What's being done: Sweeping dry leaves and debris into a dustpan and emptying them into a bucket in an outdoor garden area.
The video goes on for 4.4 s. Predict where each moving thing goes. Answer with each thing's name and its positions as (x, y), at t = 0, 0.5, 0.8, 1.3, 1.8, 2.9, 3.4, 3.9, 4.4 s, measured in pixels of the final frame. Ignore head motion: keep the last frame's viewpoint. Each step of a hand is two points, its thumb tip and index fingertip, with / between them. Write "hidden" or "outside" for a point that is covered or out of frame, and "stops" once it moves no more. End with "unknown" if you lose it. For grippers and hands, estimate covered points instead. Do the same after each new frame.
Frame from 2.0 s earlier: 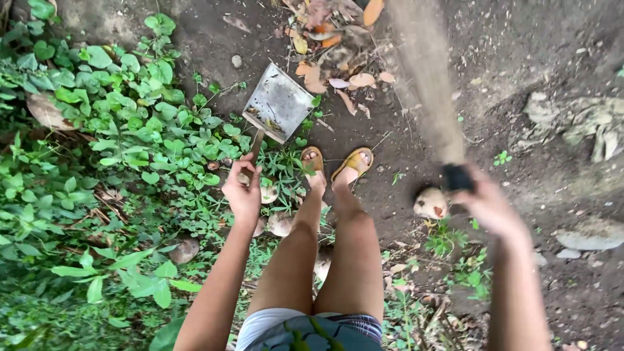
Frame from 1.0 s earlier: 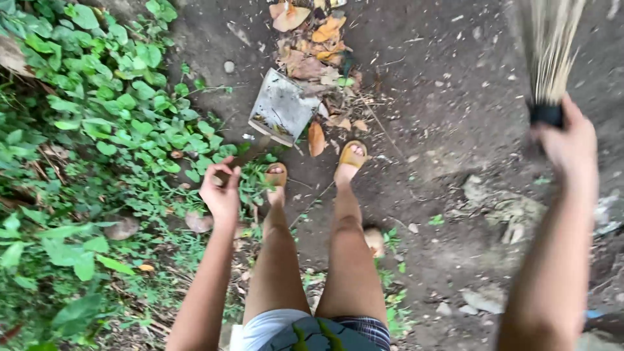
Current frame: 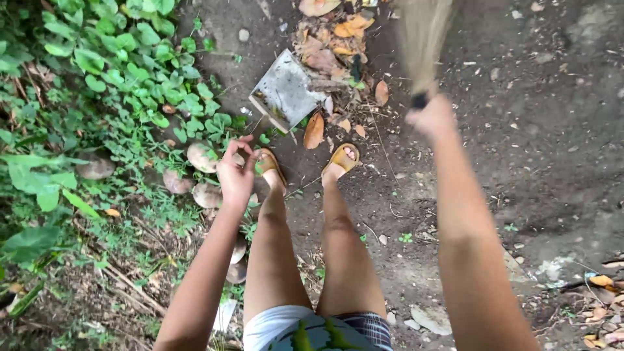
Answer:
stick broom with black binding: (424, 44) (447, 104) (421, 72) (299, 151) (401, 173) (337, 179) (305, 160) (455, 76) (460, 44)
metal dustpan with wooden handle: (286, 92) (274, 97) (262, 104) (246, 118) (241, 130) (259, 150) (249, 140) (257, 127) (259, 113)
large pile of dry leaves: (333, 49) (316, 51) (316, 63) (294, 99) (283, 122) (273, 129) (271, 113) (287, 95) (287, 95)
left hand: (255, 157)/(249, 152) (237, 158)/(228, 158) (234, 158)/(228, 155) (236, 160)/(231, 157) (211, 176)/(212, 177) (234, 171)/(226, 171) (243, 190)/(235, 188) (254, 178)/(249, 176) (269, 165)/(262, 160)
right hand: (409, 117)/(420, 96) (498, 205)/(500, 168) (385, 151)/(401, 132) (316, 225)/(330, 190) (363, 243)/(381, 236) (333, 256)/(350, 240) (296, 229)/(304, 211) (433, 128)/(458, 113) (489, 119)/(496, 96)

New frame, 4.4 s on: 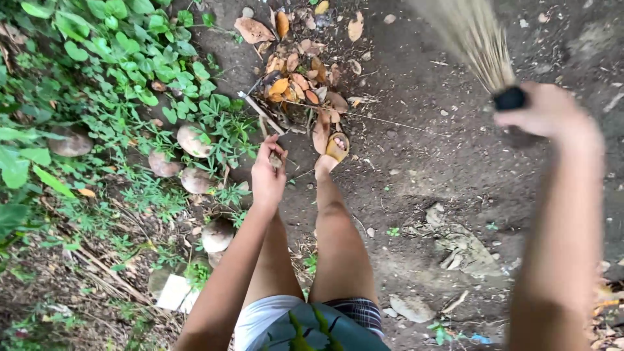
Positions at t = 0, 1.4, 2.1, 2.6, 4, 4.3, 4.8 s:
stick broom with black binding: (483, 49) (415, 85) (353, 67) (277, 31) (323, 153) (343, 177) (388, 279)
metal dustpan with wooden handle: (277, 101) (282, 107) (281, 119) (263, 123) (285, 139) (315, 163) (386, 316)
large pile of dry leaves: (297, 80) (297, 80) (289, 97) (279, 97) (305, 116) (325, 126) (417, 238)
left hand: (284, 156)/(277, 150) (287, 155)/(281, 148) (268, 176)/(261, 179) (271, 171)/(262, 170) (284, 175)/(279, 176) (280, 203)/(274, 205) (330, 306)/(323, 304)
right hand: (503, 126)/(510, 104) (462, 152)/(462, 126) (406, 118)/(409, 100) (311, 52)/(297, 29) (353, 218)/(356, 204) (363, 246)/(371, 230) (349, 333)/(370, 318)

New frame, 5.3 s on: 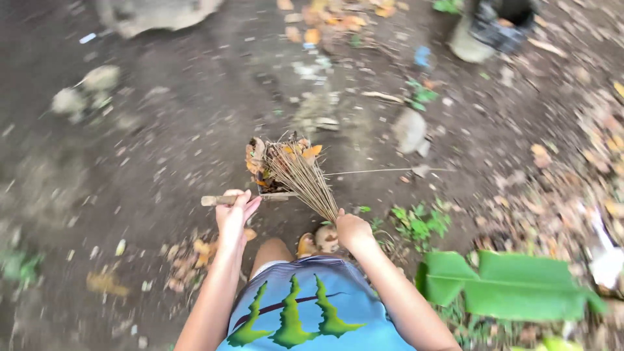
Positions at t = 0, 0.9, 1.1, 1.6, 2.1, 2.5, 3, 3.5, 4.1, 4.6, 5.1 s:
stick broom with black binding: (307, 183) (451, 121) (475, 100) (547, 60) (608, 6) outside outside outside outside outside outside
metal dustpan with wooden handle: (276, 175) (455, 78) (482, 56) (559, 23) outside outside outside outside outside outside outside
large pile of dry leaves: (279, 161) (433, 105) (453, 91) (502, 55) (542, 7) outside outside (502, 6) hidden hidden (492, 21)
left hand: (246, 192)/(242, 194) (438, 73)/(435, 74) (466, 48)/(461, 49) (536, 6)/(531, 9) outside outside outside outside outside outside outside
right hand: (341, 230)/(345, 210) (445, 174)/(454, 167) (467, 149)/(479, 144) (547, 104)/(553, 102) outside outside outside outside outside outside outside

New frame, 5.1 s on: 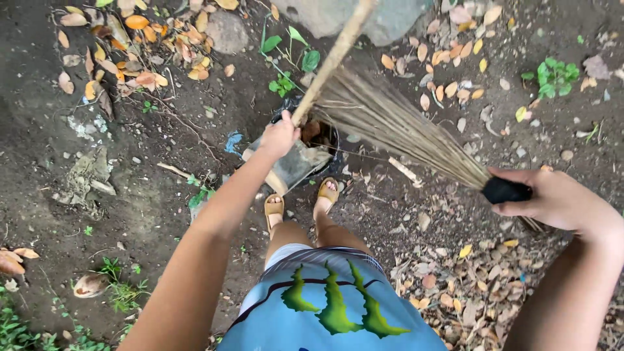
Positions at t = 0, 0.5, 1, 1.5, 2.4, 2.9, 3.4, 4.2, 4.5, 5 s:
stick broom with black binding: (414, 137) (366, 130) (369, 199) (222, 198) (214, 183) (246, 238) (207, 216) outside outside outside
metal dustpan with wooden handle: (288, 161) (241, 179) (240, 185) (190, 229) (212, 240) (210, 237) (186, 275) outside outside outside
left hand: (297, 130)/(287, 121) (250, 139)/(235, 126) (221, 164)/(204, 153) (178, 252)/(173, 252) (224, 270)/(221, 270) (229, 265)/(228, 265) (206, 321)/(199, 326) outside outside outside
right hand: (496, 215)/(492, 176) (437, 201)/(428, 169) (420, 274)/(424, 228) (261, 265)/(258, 242) (261, 206)/(254, 182) (283, 250)/(278, 234) (250, 230)/(246, 213) (31, 274)/(42, 271) outside outside

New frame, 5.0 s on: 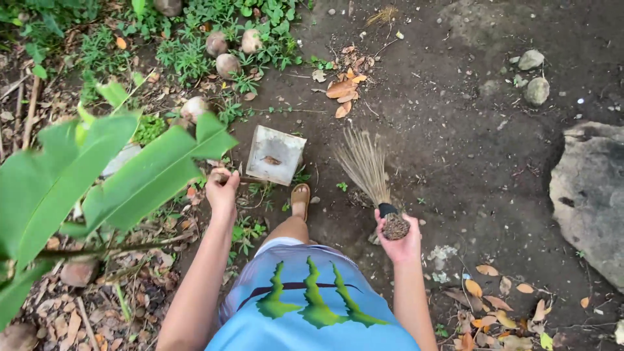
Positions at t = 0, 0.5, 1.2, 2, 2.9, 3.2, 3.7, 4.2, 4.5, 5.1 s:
stick broom with black binding: (372, 177) (393, 105) (384, 38) (339, 54) (304, 57) (350, 38) (321, 46) (364, 45) (332, 44) (379, 49)
metal dustpan with wooden handle: (275, 156) (294, 75) (315, 15) (314, 13) (308, 6) stops
small pile of orange and brown leaves: (345, 88) (345, 88) (345, 88) (349, 70) (315, 35) (314, 10) (314, 6) (309, 6) (308, 14) (303, 54)
left hand: (237, 173)/(229, 175) (257, 83)/(250, 82) (295, 20)/(290, 17) (287, 15)/(285, 11) (290, 12)/(287, 8) (284, 11)/(280, 5) (288, 12)/(284, 8) stops
right hand: (407, 215)/(387, 208) (414, 135)/(397, 132) (392, 54)/(390, 62) (309, 56)/(314, 68) (277, 65)/(287, 75) (341, 58)/(350, 60) (309, 66)/(320, 68) (343, 60)/(349, 65) (335, 66)/(341, 68) (387, 65)/(392, 68)

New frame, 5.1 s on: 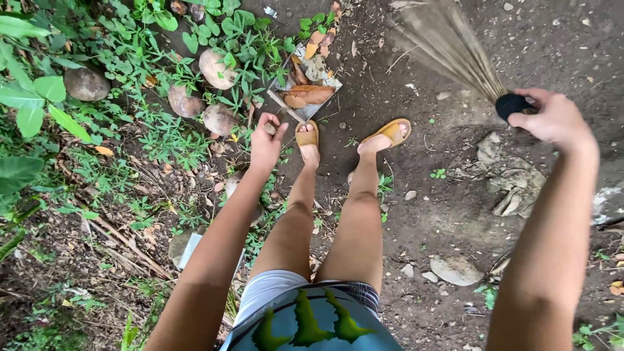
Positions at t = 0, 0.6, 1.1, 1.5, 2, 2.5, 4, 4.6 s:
stick broom with black binding: (466, 60) (393, 84) (460, 58) (472, 58) (568, 8) (419, 88) (353, 90) (339, 97)
metal dustpan with wooden handle: (305, 85) (308, 85) (309, 83) (308, 81) (318, 76) (320, 80) (290, 86) (288, 88)
left hand: (285, 125)/(277, 125) (286, 123)/(278, 122) (286, 123)/(277, 122) (288, 121)/(278, 120) (293, 111)/(284, 111) (300, 105)/(291, 106) (287, 123)/(278, 122) (289, 121)/(278, 121)
right hand: (511, 124)/(511, 98) (434, 156)/(439, 125) (444, 123)/(469, 102) (463, 120)/(479, 103) (538, 41)/(560, 26) (457, 162)/(448, 140) (407, 144)/(402, 122) (371, 156)/(373, 129)

